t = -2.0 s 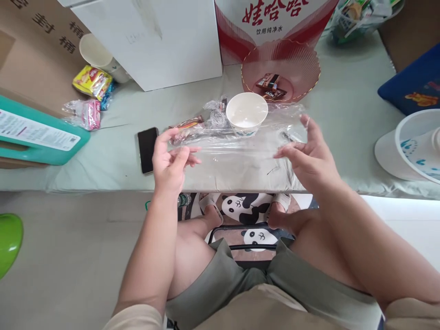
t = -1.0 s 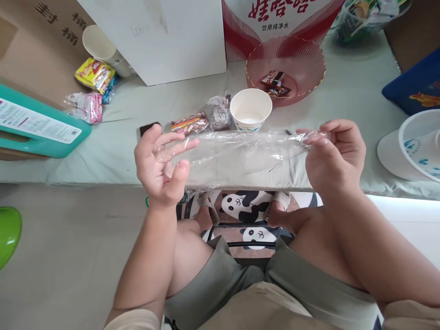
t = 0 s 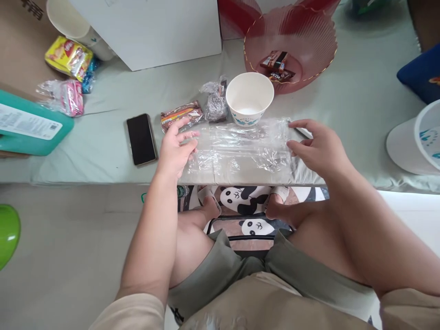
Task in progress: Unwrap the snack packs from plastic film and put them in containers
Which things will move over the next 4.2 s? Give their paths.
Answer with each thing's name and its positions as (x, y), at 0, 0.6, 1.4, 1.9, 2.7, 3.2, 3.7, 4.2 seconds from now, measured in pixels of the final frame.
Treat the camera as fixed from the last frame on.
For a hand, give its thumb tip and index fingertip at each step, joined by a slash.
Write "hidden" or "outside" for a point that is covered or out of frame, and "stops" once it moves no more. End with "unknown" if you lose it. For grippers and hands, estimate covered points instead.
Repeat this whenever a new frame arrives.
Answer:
clear plastic film sheet: (239, 149) (236, 160) (240, 170) (239, 174) (246, 172) (249, 170) (246, 167) (250, 164)
left hand: (200, 142)/(190, 121) (204, 166)/(206, 133) (204, 160)/(203, 144) (191, 143)/(180, 132) (223, 142)/(232, 146) (224, 143)/(221, 152) (228, 151)/(221, 160) (236, 162)/(229, 170)
right hand: (287, 144)/(285, 128) (260, 152)/(253, 133) (260, 163)/(259, 145) (243, 158)/(254, 161) (257, 141)/(268, 148) (262, 140)/(271, 147) (260, 137)/(272, 147) (264, 134)/(276, 146)

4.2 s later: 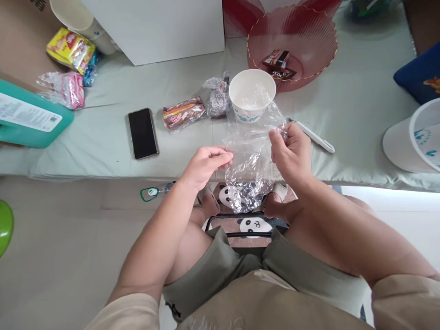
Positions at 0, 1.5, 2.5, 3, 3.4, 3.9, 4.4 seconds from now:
clear plastic film sheet: (251, 158) (254, 160) (240, 153) (242, 146) (245, 150) (245, 150) (249, 149)
left hand: (237, 155)/(230, 163) (213, 133)/(230, 123) (219, 162)/(219, 137) (219, 154)/(197, 109) (226, 136)/(211, 111) (222, 138)/(210, 119) (238, 149)/(232, 151)
right hand: (266, 128)/(277, 141) (278, 136)/(292, 104) (260, 159)/(252, 153) (267, 154)/(272, 117) (269, 138)/(277, 117) (255, 144)/(261, 141) (262, 135)/(268, 139)

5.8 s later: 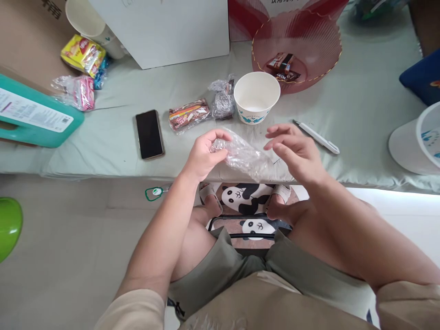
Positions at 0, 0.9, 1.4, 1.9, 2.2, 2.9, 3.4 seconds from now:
clear plastic film sheet: (247, 156) (251, 163) (254, 146) (302, 106) (269, 93) hidden hidden
left hand: (229, 155)/(231, 142) (249, 165)/(257, 150) (253, 150)/(252, 133) (241, 119)/(240, 121) (235, 112)/(236, 112) (236, 107)/(241, 107) (209, 101)/(217, 108)
right hand: (267, 147)/(263, 150) (246, 171)/(247, 174) (256, 147)/(262, 144) (288, 109)/(296, 112) (267, 98)/(262, 94) (242, 122)/(248, 113) (232, 90)/(232, 103)

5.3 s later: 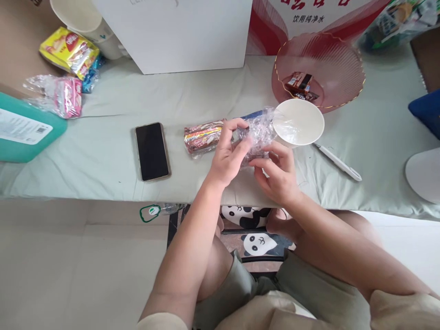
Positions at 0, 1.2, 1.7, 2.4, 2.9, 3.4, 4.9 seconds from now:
clear plastic snack bundle wrap: (256, 135) (297, 173) (297, 171) (297, 169) (299, 169) (300, 171) (311, 188)
white utility knife: (339, 162) (335, 158) (332, 156) (335, 156) (362, 162) (309, 198) hidden
blue snack pack: (253, 117) hidden hidden hidden (294, 155) (294, 157) (302, 169)
left hand: (247, 133)/(244, 126) (310, 176)/(309, 169) unknown
right hand: (260, 166)/(247, 166) (325, 159)/(320, 153) (325, 158)/(320, 151) (325, 158)/(319, 153) (352, 163)/(347, 157) (308, 189)/(295, 200) (326, 173)/(326, 166)

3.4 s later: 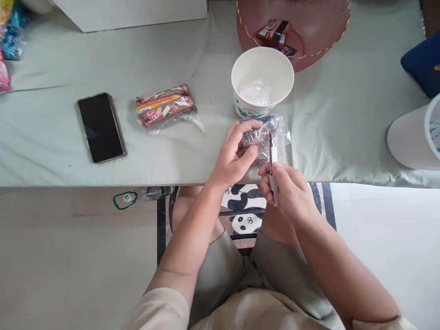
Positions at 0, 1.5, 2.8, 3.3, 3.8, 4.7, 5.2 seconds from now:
clear plastic snack bundle wrap: (263, 140) (270, 158) (260, 165) (267, 158) (251, 167) (260, 159) (260, 159)
white utility knife: (273, 171) hidden (340, 141) stops
blue snack pack: (256, 125) (262, 138) (243, 125) (255, 130) (251, 145) stops
brown cocoa snack pack: hidden hidden (258, 146) (267, 153) (286, 140) (269, 151) (277, 149)
left hand: (257, 148)/(261, 126) (269, 175)/(262, 114) (246, 134)/(249, 114) (262, 142)/(258, 119) unknown
right hand: (269, 160)/(260, 175) (288, 139)/(289, 131) (284, 213)/(282, 216) (277, 163)/(281, 164) (248, 152)/(224, 143) (269, 172)/(253, 160) (271, 173)/(261, 164)

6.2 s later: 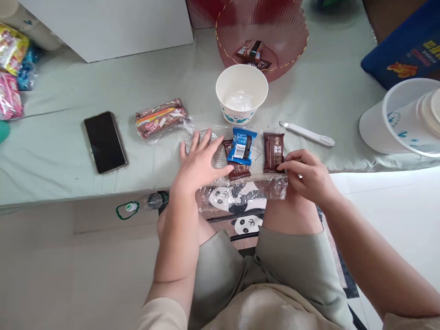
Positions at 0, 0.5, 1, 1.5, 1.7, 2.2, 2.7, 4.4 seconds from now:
clear plastic snack bundle wrap: (241, 172) (241, 172) (241, 172) (241, 172) (241, 172) (241, 172) (241, 172) (244, 156)
blue snack pack: (241, 147) (241, 147) (243, 144) (225, 131) (218, 124) (222, 123) (283, 50) hidden
brown cocoa snack pack: (236, 165) (236, 165) (242, 169) (223, 142) (217, 135) (224, 141) (271, 66) (248, 48)
brown cocoa snack pack: (274, 152) (271, 153) (272, 154) (285, 141) (297, 138) (266, 160) (294, 77) (268, 51)
left hand: (230, 166)/(223, 139) (222, 151)/(229, 140) (244, 180)/(257, 152) (220, 155)/(230, 135) (209, 146)/(212, 124) (209, 145)/(208, 122) (215, 139)/(223, 126) (178, 121)/(177, 131)
right hand: (293, 168)/(279, 170) (263, 140)/(252, 127) (264, 176)/(258, 149) (284, 156)/(271, 142) (295, 147)/(286, 131) (253, 161)/(250, 140) (298, 60)/(291, 62) (294, 132)/(316, 114)

